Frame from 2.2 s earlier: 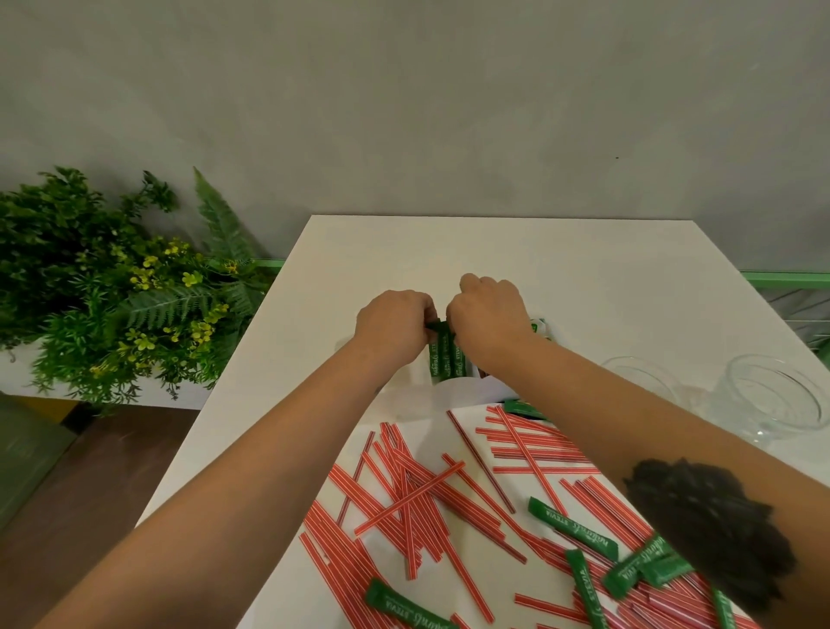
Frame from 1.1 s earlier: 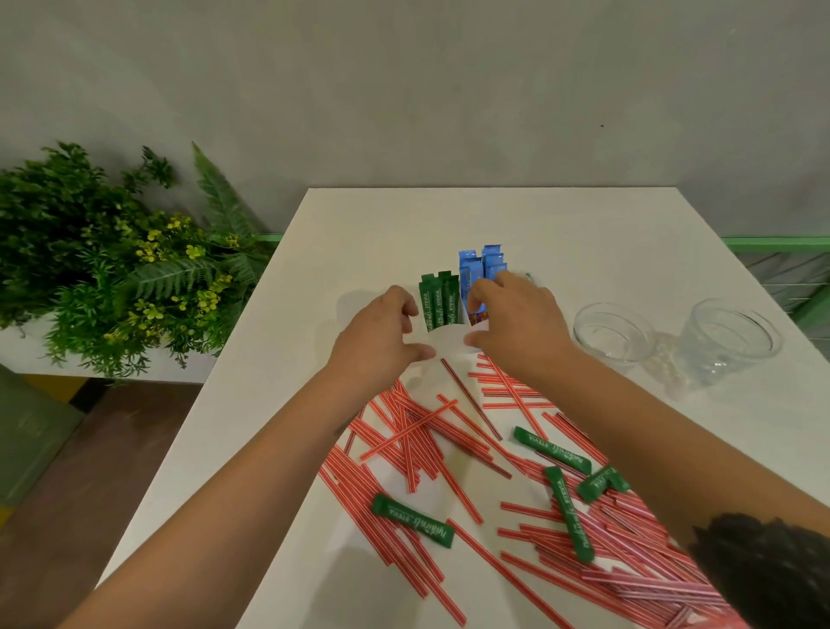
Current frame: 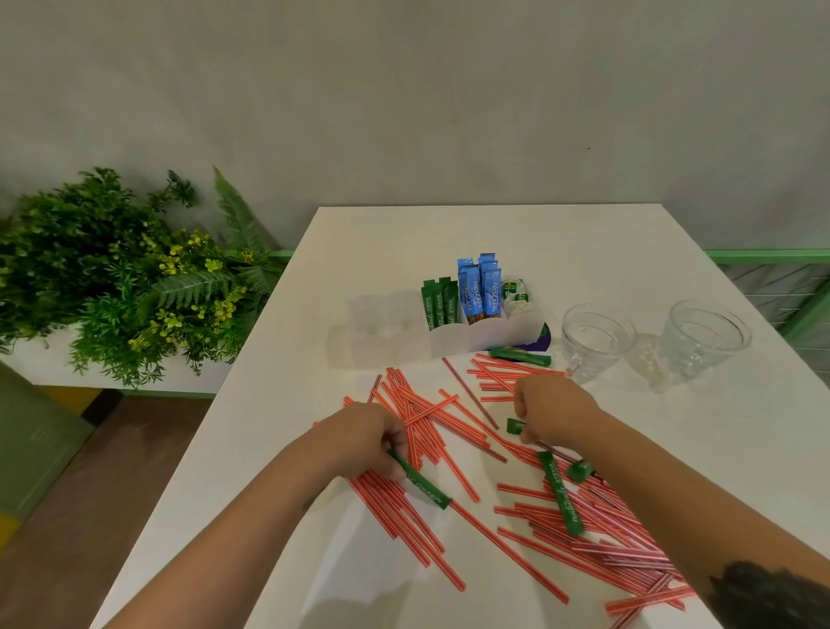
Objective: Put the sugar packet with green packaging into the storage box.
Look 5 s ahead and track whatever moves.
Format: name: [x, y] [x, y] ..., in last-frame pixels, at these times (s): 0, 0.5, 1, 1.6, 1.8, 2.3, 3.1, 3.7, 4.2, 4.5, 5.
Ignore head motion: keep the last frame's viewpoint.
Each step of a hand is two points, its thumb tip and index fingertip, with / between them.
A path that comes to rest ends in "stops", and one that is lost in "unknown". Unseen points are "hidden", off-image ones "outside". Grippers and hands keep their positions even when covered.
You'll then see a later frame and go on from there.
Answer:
green sugar packet: [420, 479] [433, 344] [430, 298] [431, 310] [432, 314] hidden hidden hidden hidden hidden hidden
green sugar packet: [521, 428] [525, 346] [457, 289] [447, 305] [445, 311] hidden hidden hidden hidden hidden hidden
green sugar packet: [520, 357] [520, 357] [520, 357] [520, 357] [520, 357] [520, 357] [520, 357] [519, 355] [499, 329] [462, 310] [434, 302]
green sugar packet: [582, 469] [582, 469] [582, 469] [582, 469] [582, 469] [582, 469] [582, 469] [580, 460] [561, 384] [515, 328] [458, 302]
left hand: [406, 474]/[406, 460] [430, 325]/[429, 324] [427, 268]/[430, 266] [428, 290]/[428, 283] [427, 291]/[425, 284] [442, 286]/[429, 268] [498, 349]/[512, 342] [496, 343]/[510, 340] [469, 313]/[489, 314] [440, 283]/[448, 279] [432, 260]/[436, 261]
right hand: [519, 433]/[516, 408] [502, 341]/[500, 321] [456, 265]/[456, 260] [437, 280]/[439, 275] [437, 281]/[438, 279] [458, 268]/[458, 260] [579, 399]/[565, 392] [577, 471]/[575, 458] [558, 346]/[558, 346] [522, 290]/[523, 289] [456, 269]/[454, 269]

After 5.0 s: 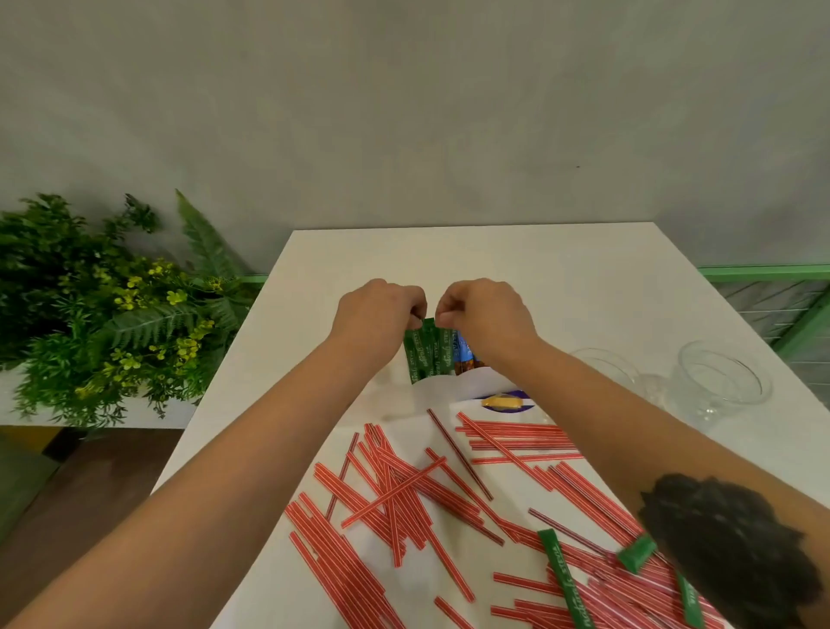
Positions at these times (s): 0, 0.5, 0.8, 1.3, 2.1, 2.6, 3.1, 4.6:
green sugar packet: [416, 349] [420, 363] [420, 366] hidden hidden hidden hidden hidden
green sugar packet: [565, 578] [565, 578] [565, 578] [565, 578] [563, 579] [560, 563] [564, 518] [417, 359]
green sugar packet: [444, 348] [438, 363] [436, 365] hidden hidden hidden hidden hidden
green sugar packet: [639, 551] [639, 551] [639, 551] [639, 551] [639, 551] [622, 524] [622, 491] [428, 358]
left hand: [412, 305]/[418, 305] [413, 330]/[422, 329] [414, 335]/[418, 319] [434, 348]/[428, 319] [554, 544]/[572, 523] [548, 543]/[556, 526] [550, 480]/[566, 482] [413, 349]/[412, 329]
right hand: [440, 314]/[438, 314] [448, 338]/[444, 336] [452, 353]/[446, 342] [461, 340]/[458, 327] [641, 540]/[609, 520] [626, 534]/[604, 516] [615, 467]/[607, 451] [436, 345]/[431, 339]

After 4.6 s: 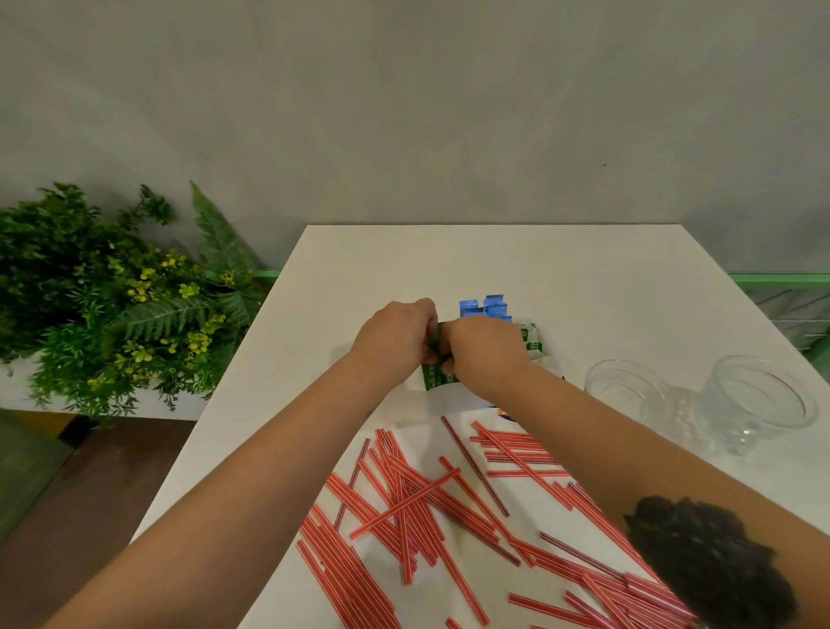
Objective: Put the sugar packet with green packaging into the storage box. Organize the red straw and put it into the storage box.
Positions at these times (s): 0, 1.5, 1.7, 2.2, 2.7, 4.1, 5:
green sugar packet: outside outside outside [758, 628] [673, 481] [453, 360] hidden
bunch of red straws: [344, 571] [344, 571] [344, 571] [344, 571] [344, 571] [344, 571] outside
left hand: [428, 354]/[428, 333] [659, 528]/[650, 499] [716, 585]/[704, 556] [722, 609]/[723, 573] [645, 485]/[633, 459] [436, 356]/[435, 337] [349, 621]/[384, 553]
right hand: [453, 351]/[447, 343] [679, 517]/[667, 506] [740, 561]/[713, 546] [709, 561]/[736, 546] [627, 458]/[635, 452] [458, 361]/[458, 349] [405, 569]/[413, 560]

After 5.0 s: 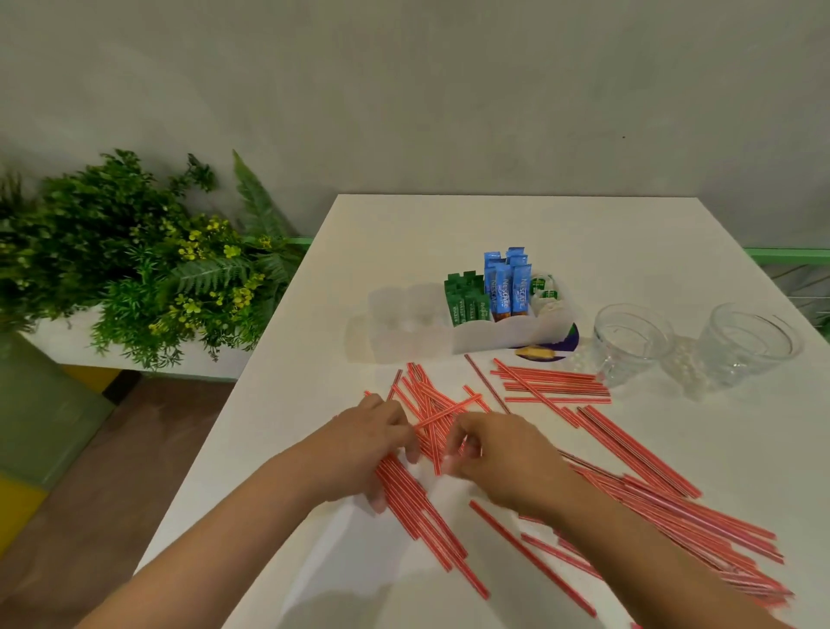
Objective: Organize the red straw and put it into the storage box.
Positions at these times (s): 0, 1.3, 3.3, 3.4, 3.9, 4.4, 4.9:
bunch of red straws: [412, 506] [396, 488] [420, 425] [416, 404] [381, 260] [384, 301] [376, 303]
left hand: [389, 500]/[417, 453] [417, 477]/[426, 474] [427, 431]/[445, 437] [431, 398]/[453, 408] [392, 263]/[397, 259] [393, 295]/[368, 261] [383, 291]/[356, 256]
right hand: [437, 456]/[443, 449] [437, 506]/[434, 479] [418, 407]/[382, 375] [409, 375]/[382, 357] [381, 230]/[368, 233] [374, 276]/[367, 267] [384, 257]/[381, 231]

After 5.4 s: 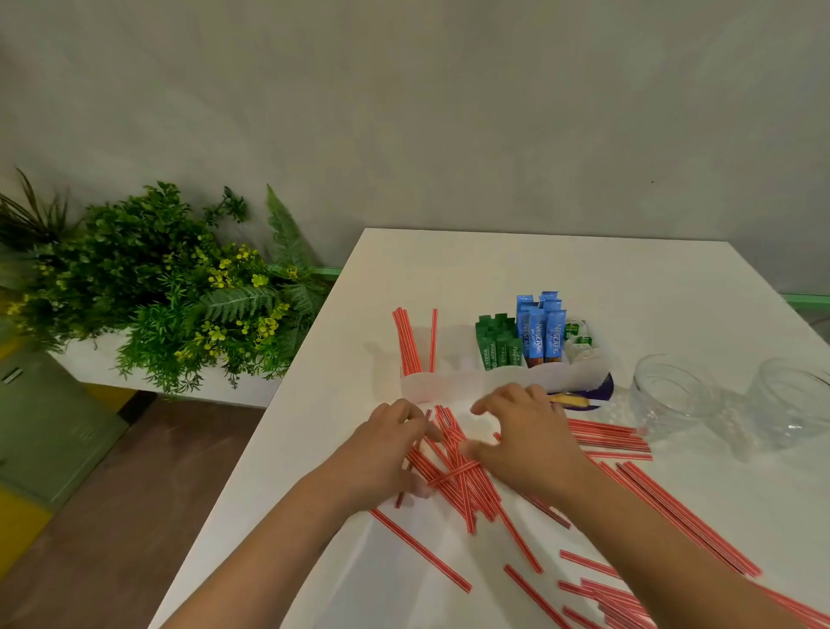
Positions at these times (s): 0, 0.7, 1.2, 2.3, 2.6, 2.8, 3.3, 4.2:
bunch of red straws: [458, 472] [461, 458] [480, 444] [455, 416] [443, 406] [458, 435] [459, 470] [426, 316]
left hand: [434, 481]/[446, 429] [452, 482]/[445, 436] [456, 486]/[432, 439] [469, 413]/[493, 432] [458, 413]/[476, 432] [480, 426]/[495, 398] [479, 466]/[501, 459] [406, 316]/[398, 297]
right hand: [454, 434]/[466, 398] [479, 480]/[482, 452] [507, 470]/[508, 433] [452, 440]/[444, 434] [483, 410]/[490, 370] [440, 378]/[422, 335] [456, 432]/[429, 400] [423, 281]/[418, 286]

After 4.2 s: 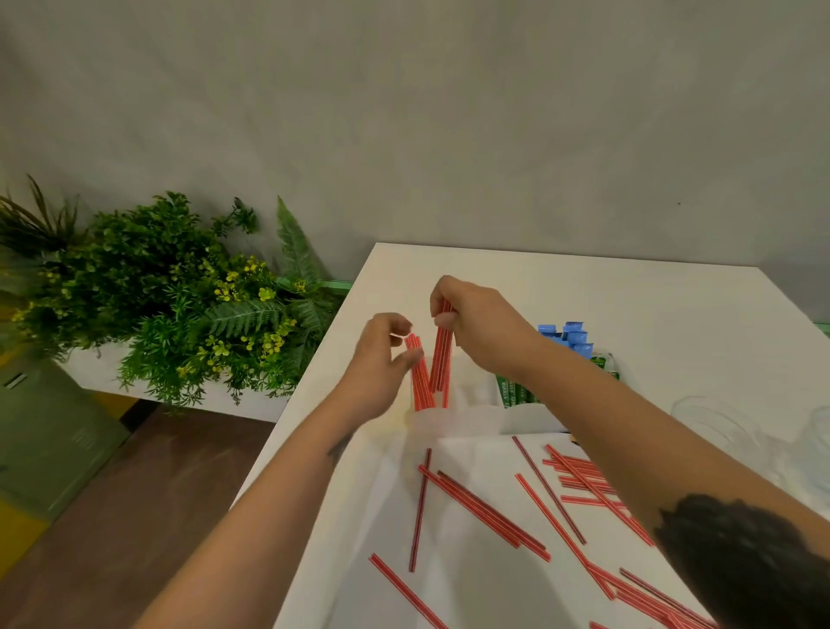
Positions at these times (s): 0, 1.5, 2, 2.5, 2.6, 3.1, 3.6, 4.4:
bunch of red straws: [420, 374] [437, 369] stops
bunch of red straws: [442, 349] [445, 368] stops
bunch of red straws: [659, 606] [659, 606] outside outside outside [703, 560] [644, 508] [554, 501]
left hand: [420, 345]/[412, 325] [474, 406]/[472, 385] outside/[652, 571] [643, 620]/[638, 554] [640, 617]/[631, 547] [624, 555]/[582, 488] [635, 554]/[642, 499] [547, 521]/[557, 494]
right hand: [440, 311]/[435, 316] [547, 418]/[540, 374] outside/[688, 597] [699, 621]/[673, 588] [697, 622]/[664, 571] [702, 561]/[668, 520] [608, 483]/[599, 460] [524, 499]/[516, 485]

